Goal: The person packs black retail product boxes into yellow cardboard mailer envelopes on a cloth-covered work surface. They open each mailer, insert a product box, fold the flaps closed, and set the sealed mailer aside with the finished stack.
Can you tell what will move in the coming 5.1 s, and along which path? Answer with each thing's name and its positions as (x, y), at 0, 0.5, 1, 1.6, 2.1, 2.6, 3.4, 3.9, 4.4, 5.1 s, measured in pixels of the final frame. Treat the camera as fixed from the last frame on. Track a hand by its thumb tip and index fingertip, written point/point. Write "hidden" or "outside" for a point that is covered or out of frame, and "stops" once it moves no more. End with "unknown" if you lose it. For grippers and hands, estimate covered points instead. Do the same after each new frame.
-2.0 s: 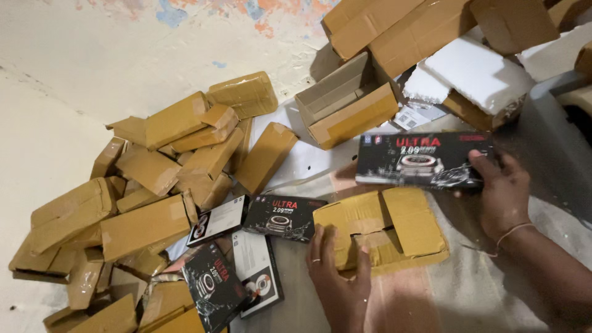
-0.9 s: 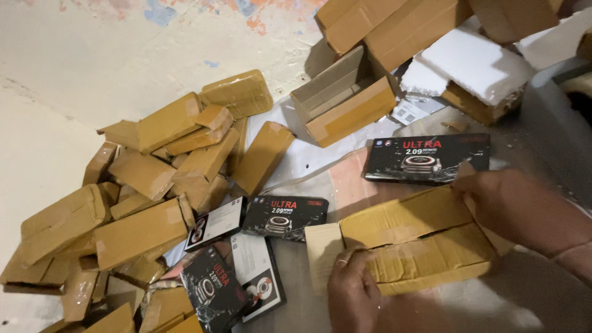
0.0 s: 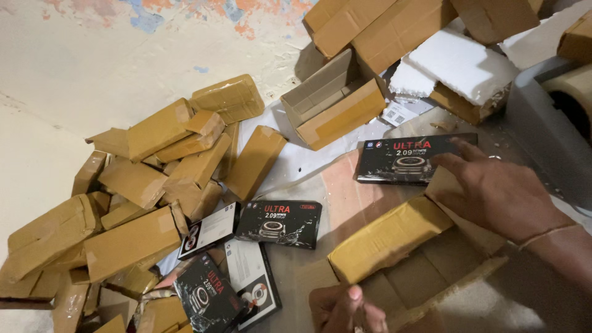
black ULTRA smartwatch box: (416, 159) (416, 159) (415, 163) (408, 135) (376, 218) (406, 178) (388, 252) (392, 249) (394, 248) (406, 252)
yellow cardboard mailer with flaps: (412, 259) (418, 263) (404, 264) (402, 257) (404, 274) (411, 274) (402, 274) (411, 267) (403, 265) (412, 268)
left hand: (347, 285)/(353, 288) (425, 310)/(410, 283) (422, 299)/(400, 265) (376, 276)/(336, 234) (354, 272)/(350, 260) (336, 258)/(319, 239) (330, 261)/(342, 248) (413, 300)/(346, 244) (410, 297)/(345, 240) (387, 290)/(346, 256)
right hand: (437, 199)/(440, 160) (450, 151)/(453, 138) (446, 205)/(459, 140) (443, 185)/(447, 127) (410, 229)/(392, 164) (457, 157)/(454, 112) (410, 208)/(420, 193) (430, 197)/(406, 195) (452, 264)/(412, 191) (445, 206)/(428, 198)

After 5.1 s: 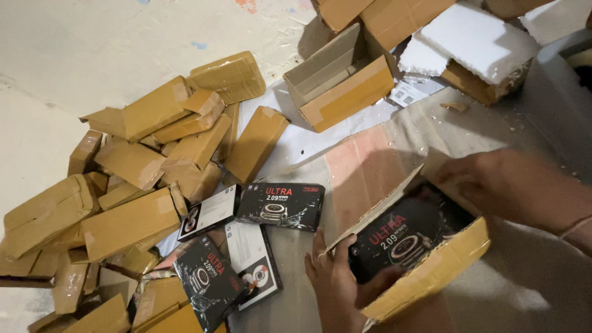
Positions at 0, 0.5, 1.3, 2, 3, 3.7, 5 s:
black ULTRA smartwatch box: (409, 236) (408, 242) (402, 244) (392, 231) hidden hidden hidden
left hand: (388, 273)/(347, 239) (406, 294)/(342, 235) (399, 259)/(363, 222) (363, 263)/(342, 271) (411, 269)/(398, 252) (382, 255)/(356, 229) (429, 305)/(362, 225)
right hand: (451, 190)/(433, 182) (466, 245)/(424, 196) (421, 262)/(389, 190) (434, 222)/(416, 165) (416, 227)/(397, 200) (399, 251)/(392, 196) (428, 277)/(386, 200)

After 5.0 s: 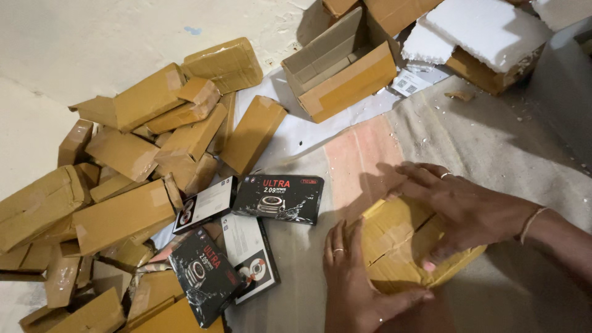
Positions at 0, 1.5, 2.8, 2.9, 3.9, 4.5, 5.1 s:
yellow cardboard mailer with flaps: (416, 240) (428, 230) (429, 229) (429, 230) (430, 230) (426, 231) (424, 231)
left hand: (428, 298)/(361, 218) (440, 291)/(345, 226) (431, 278)/(347, 225) (438, 282)/(345, 226) (439, 282)/(345, 223) (444, 297)/(344, 225) (441, 289)/(343, 222)
right hand: (428, 271)/(386, 192) (384, 227)/(359, 190) (374, 248)/(350, 211) (379, 225)/(359, 186) (375, 232)/(361, 189) (385, 214)/(376, 165) (393, 200)/(374, 161)

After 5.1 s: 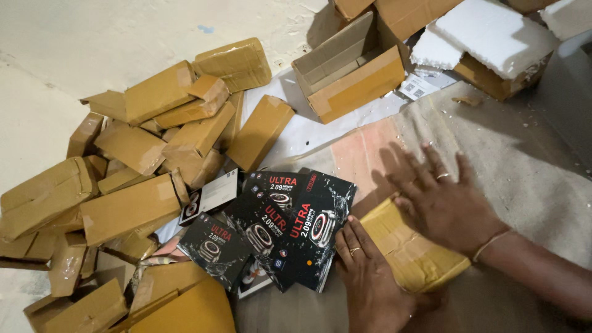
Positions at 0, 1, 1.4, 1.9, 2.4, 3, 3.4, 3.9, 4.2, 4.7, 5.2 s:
yellow cardboard mailer with flaps: (427, 233) (429, 234) (406, 246) (389, 232) (427, 255) (443, 268) (459, 270) (446, 264) (449, 273) stops
left hand: (443, 292)/(347, 222) (442, 298)/(353, 222) (468, 274)/(381, 208) (451, 250)/(382, 183) (499, 292)/(421, 199) (525, 309)/(428, 212) (459, 259)/(366, 205) (506, 321)/(404, 211) (504, 318)/(402, 215) (498, 312)/(398, 212) (502, 317)/(402, 212)
right hand: (397, 202)/(380, 163) (393, 207)/(375, 166) (395, 201)/(395, 167) (388, 188)/(392, 173) (435, 215)/(434, 193) (441, 235)/(430, 196) (452, 217)/(443, 191) (435, 261)/(409, 212) (437, 249)/(413, 203) (445, 225)/(424, 178) (439, 255)/(417, 203)

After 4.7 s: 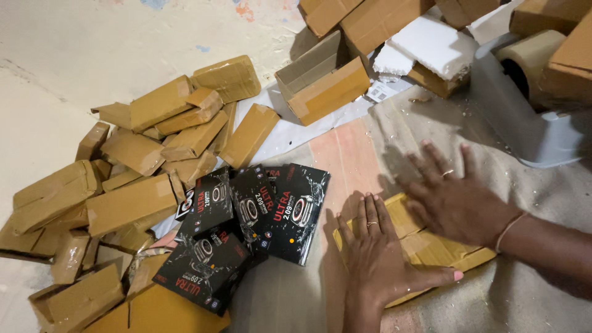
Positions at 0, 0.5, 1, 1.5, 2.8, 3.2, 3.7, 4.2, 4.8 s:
yellow cardboard mailer with flaps: (413, 244) (414, 244) (416, 245) (411, 242) (397, 228) (391, 226) (386, 224) (387, 225) (380, 157)
left hand: (457, 281)/(370, 199) (460, 284)/(373, 199) (461, 283)/(373, 200) (460, 284)/(376, 199) (434, 263)/(376, 181) (453, 243)/(396, 157) (420, 253)/(365, 177) (400, 267)/(341, 199) (336, 251)/(301, 217)
right hand: (409, 206)/(390, 167) (402, 231)/(382, 186) (409, 203)/(399, 161) (402, 239)/(383, 194) (404, 188)/(395, 183) (402, 186)/(388, 169) (391, 186)/(382, 182) (394, 187)/(384, 180) (413, 131)/(412, 105)

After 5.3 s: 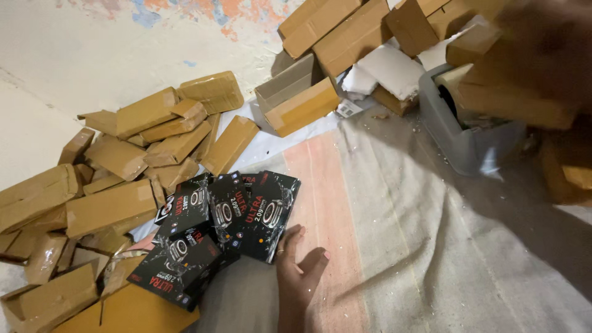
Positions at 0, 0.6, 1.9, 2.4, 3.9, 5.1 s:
black ULTRA smartwatch box with orange dot: (266, 216) (266, 216) (338, 224) (380, 176) (367, 178) (369, 183)
narrow yellow-brown cardboard mailer: (230, 145) (230, 145) (230, 145) (230, 145) (230, 145) (224, 124)
left hand: (325, 254)/(306, 231) (326, 258)/(309, 234) (279, 244)/(299, 237) (304, 245)/(312, 233) (316, 245)/(317, 238) (222, 149)/(197, 127)
right hand: (463, 46)/(481, 10) (367, 168)/(357, 141) (376, 258)/(347, 206) (416, 157)/(390, 180) (382, 213)/(384, 163) (385, 214)/(385, 169)

